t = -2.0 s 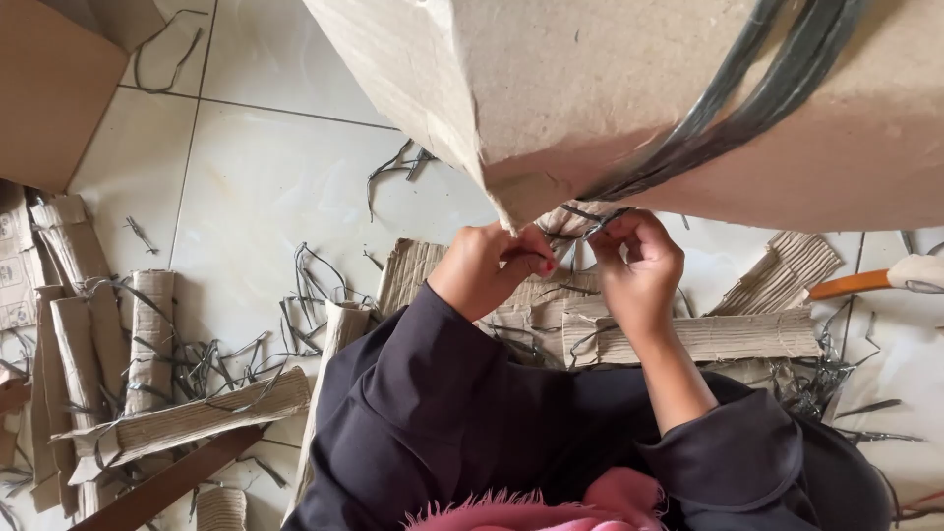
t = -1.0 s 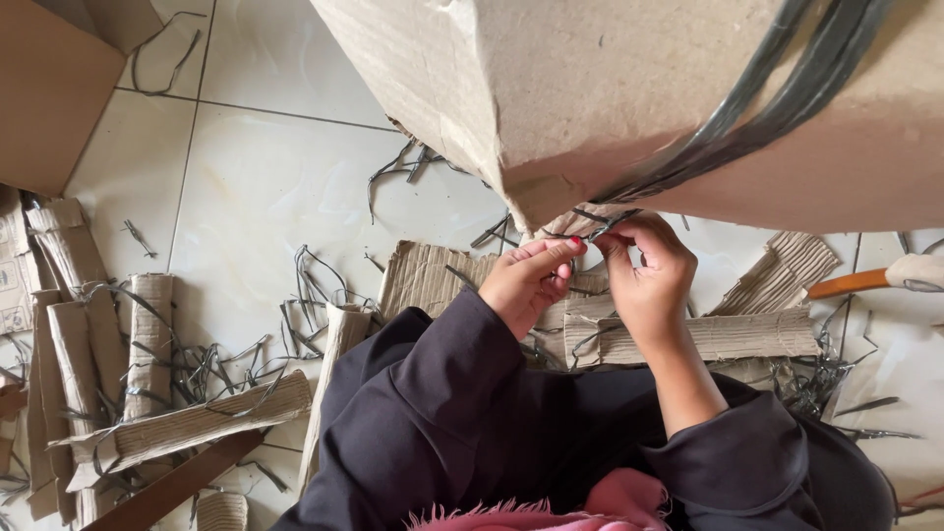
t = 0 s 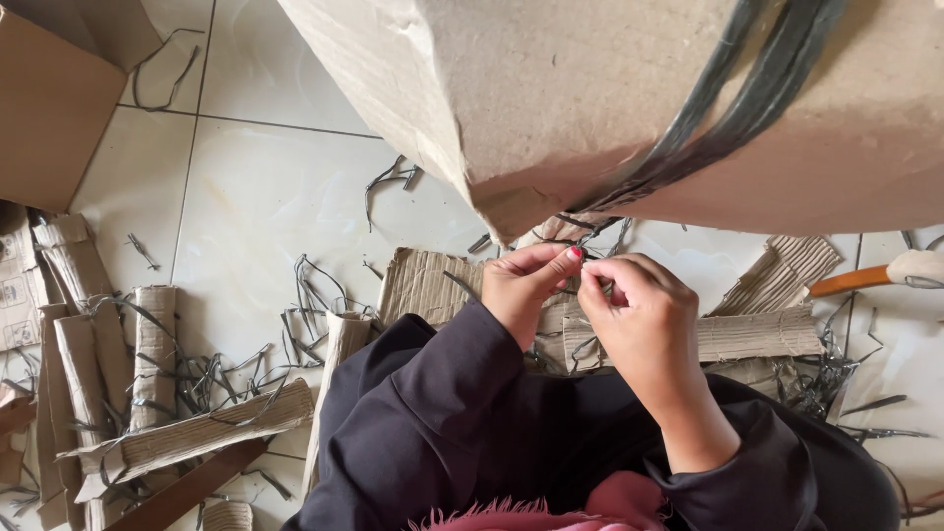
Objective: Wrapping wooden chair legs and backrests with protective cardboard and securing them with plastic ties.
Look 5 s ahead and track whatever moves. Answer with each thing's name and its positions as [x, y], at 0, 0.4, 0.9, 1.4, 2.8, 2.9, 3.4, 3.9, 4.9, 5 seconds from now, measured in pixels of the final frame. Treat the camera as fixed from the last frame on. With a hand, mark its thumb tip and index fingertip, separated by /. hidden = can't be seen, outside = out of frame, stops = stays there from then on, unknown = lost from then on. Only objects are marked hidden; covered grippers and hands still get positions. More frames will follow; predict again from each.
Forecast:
left hand: [581, 251]/[572, 248] [575, 253]/[571, 249] [567, 253]/[565, 251] [581, 258]/[573, 254] [573, 272]/[560, 252] [572, 268]/[563, 250] [555, 278]/[561, 249] [551, 282]/[557, 252] [523, 340]/[515, 298] [520, 339]/[509, 298]
right hand: [593, 268]/[590, 272] [591, 264]/[596, 260] [593, 258]/[593, 254] [577, 257]/[583, 255] [583, 252]/[585, 252] [582, 252]/[585, 251] [581, 251]/[584, 247] [578, 248]/[579, 254] [661, 287]/[654, 274] [600, 280]/[585, 279]

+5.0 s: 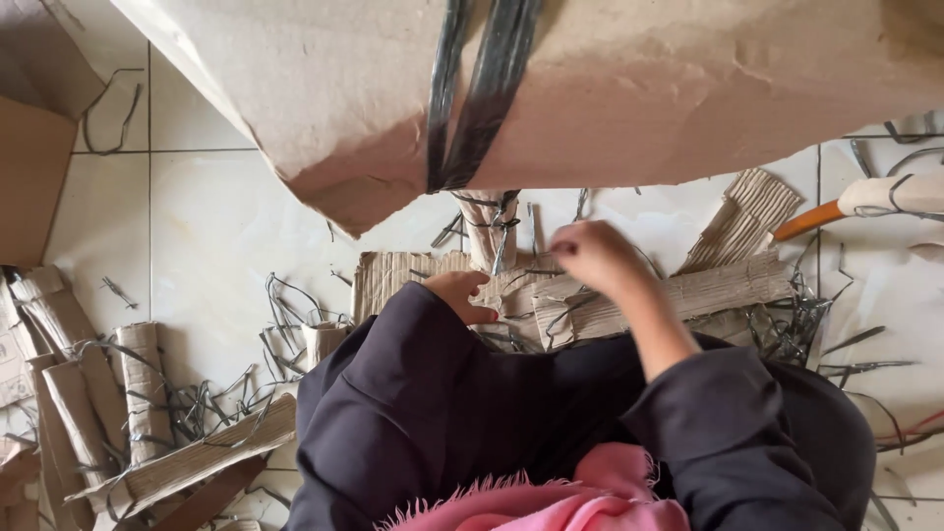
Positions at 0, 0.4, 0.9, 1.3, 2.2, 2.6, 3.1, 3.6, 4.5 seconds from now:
thin dark plastic tie: hidden hidden [584, 216] [546, 230] [513, 263] [507, 276] [502, 259] [499, 248] [491, 270]
left hand: [496, 319]/[483, 281] [470, 279]/[461, 251] [465, 249]/[457, 233] [456, 243]/[454, 237] [507, 272]/[497, 261] [502, 264]/[495, 260] [486, 260]/[481, 246] [493, 258]/[497, 249] [484, 271]/[482, 268]
right hand: [563, 251]/[548, 251] [533, 279]/[539, 283] [590, 199]/[598, 202] [530, 223]/[530, 230] [527, 264]/[530, 256] [501, 286]/[513, 279] [511, 259]/[515, 253] [498, 249]/[507, 242] [486, 278]/[494, 272]

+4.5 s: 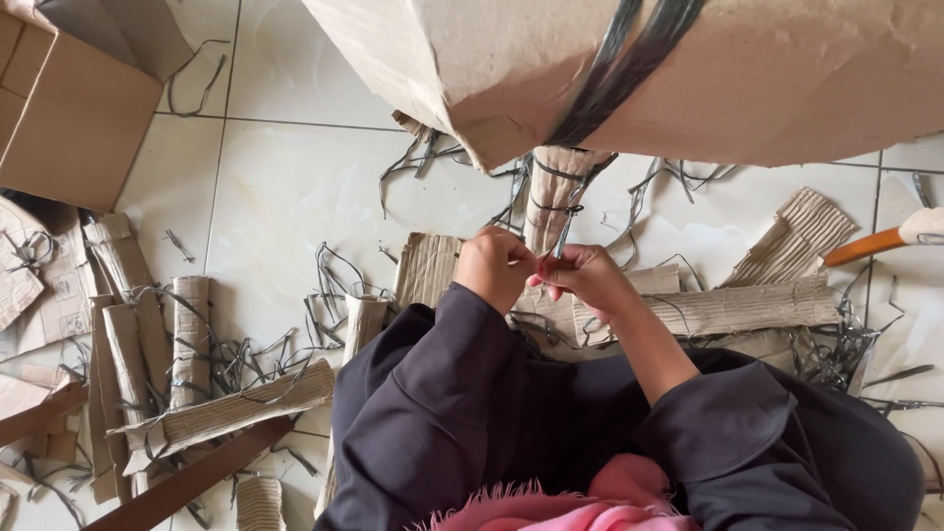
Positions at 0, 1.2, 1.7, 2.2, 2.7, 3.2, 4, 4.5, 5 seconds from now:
thin dark plastic tie: [537, 265] [581, 221] [593, 250] [587, 243] [582, 249] [574, 242] stops
left hand: [531, 266]/[529, 262] [553, 239]/[555, 241] [576, 244]/[572, 244] [571, 238]/[569, 238] [569, 241]/[567, 240] [566, 244]/[562, 245] [570, 246]/[560, 235] [565, 249]/[565, 234] [560, 258]/[564, 238]
right hand: [532, 273]/[539, 269] [599, 209]/[597, 211] [620, 265]/[617, 271] [589, 250]/[585, 257] [582, 239]/[584, 229] [574, 235]/[576, 232] [576, 236]/[576, 234] [593, 235]/[583, 227] [588, 235]/[584, 227]

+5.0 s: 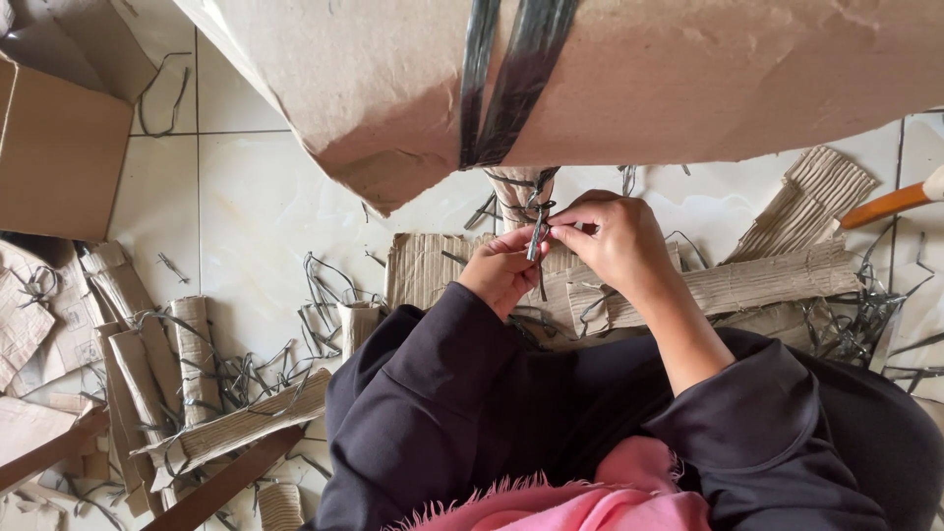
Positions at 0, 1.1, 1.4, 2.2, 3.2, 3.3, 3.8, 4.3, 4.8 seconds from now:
thin dark plastic tie: hidden hidden hidden [592, 301] [502, 214] [505, 219] [537, 259] [534, 267] [543, 263]
left hand: [538, 250]/[541, 229] [526, 251]/[533, 237] [521, 285]/[517, 265] [520, 301]/[513, 273] [504, 230]/[509, 191] [510, 237]/[507, 214] [526, 272]/[516, 268] [535, 273]/[545, 262] [539, 268]/[545, 257]
right hand: [558, 228]/[552, 220] [559, 211]/[558, 207] [651, 200]/[651, 189] [619, 291]/[612, 288] [554, 194]/[564, 209] [560, 205]/[569, 219] [560, 258]/[558, 266] [533, 284]/[526, 281] [540, 270]/[552, 257]

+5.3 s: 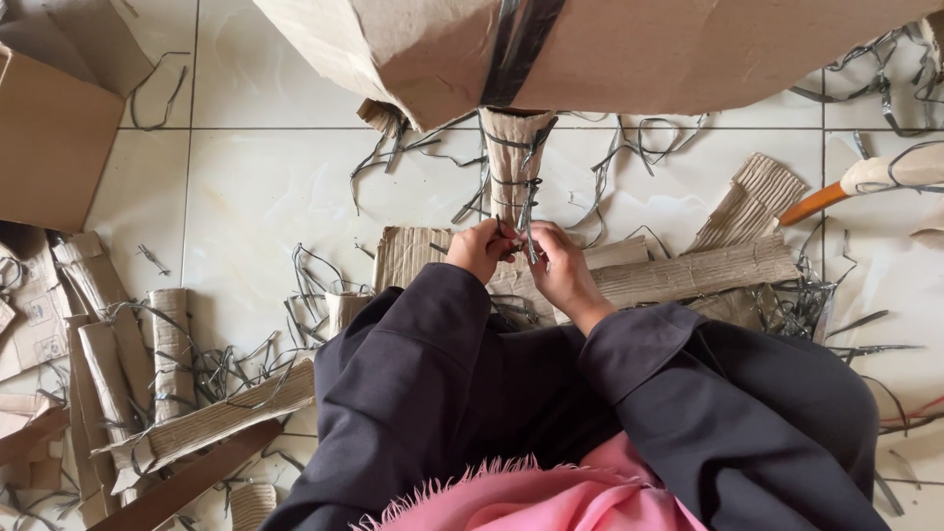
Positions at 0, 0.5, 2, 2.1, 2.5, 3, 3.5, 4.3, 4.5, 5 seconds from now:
thin dark plastic tie: [515, 240] [517, 244] [517, 261] [516, 250] [521, 242] [534, 240] [536, 237] [532, 231] stops
left hand: [511, 244]/[515, 239] [517, 246]/[517, 238] [499, 273]/[501, 273] [484, 273]/[495, 280] [490, 275]/[499, 273] [513, 268]/[517, 272] [523, 241]/[532, 241] [525, 243]/[529, 245] [530, 245]/[536, 242] [525, 231]/[528, 227]
right hand: [529, 244]/[521, 235] [516, 247]/[519, 233] [530, 251]/[519, 251] [552, 237]/[538, 234] [564, 221]/[547, 223] [556, 203]/[545, 206] [556, 233]/[541, 232] [534, 229]/[539, 215] [543, 227]/[539, 226] [539, 236]/[536, 224]

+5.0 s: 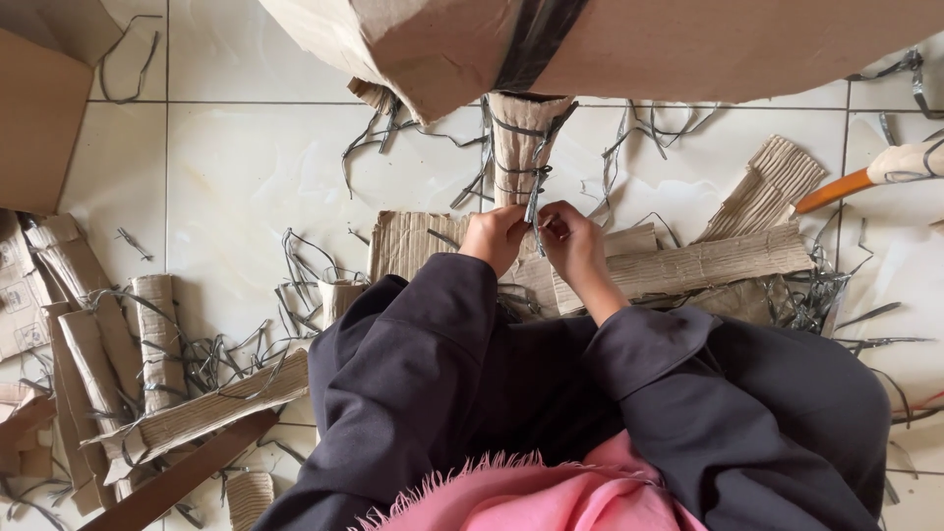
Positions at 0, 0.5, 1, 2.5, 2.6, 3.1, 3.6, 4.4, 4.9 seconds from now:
left hand: [528, 225]/[531, 222] [528, 224]/[535, 218] [526, 224]/[533, 217] [525, 230]/[525, 222] [526, 231]/[526, 223] [529, 231]/[520, 229] [532, 230]/[526, 229] [531, 232]/[524, 228] [501, 228]/[498, 233]
right hand: [542, 230]/[540, 218] [540, 228]/[539, 221] [541, 232]/[538, 225] [543, 222]/[537, 209] [542, 219]/[535, 207] [542, 221]/[534, 207] [544, 217]/[541, 201] [538, 223]/[539, 204] [559, 204]/[557, 208]

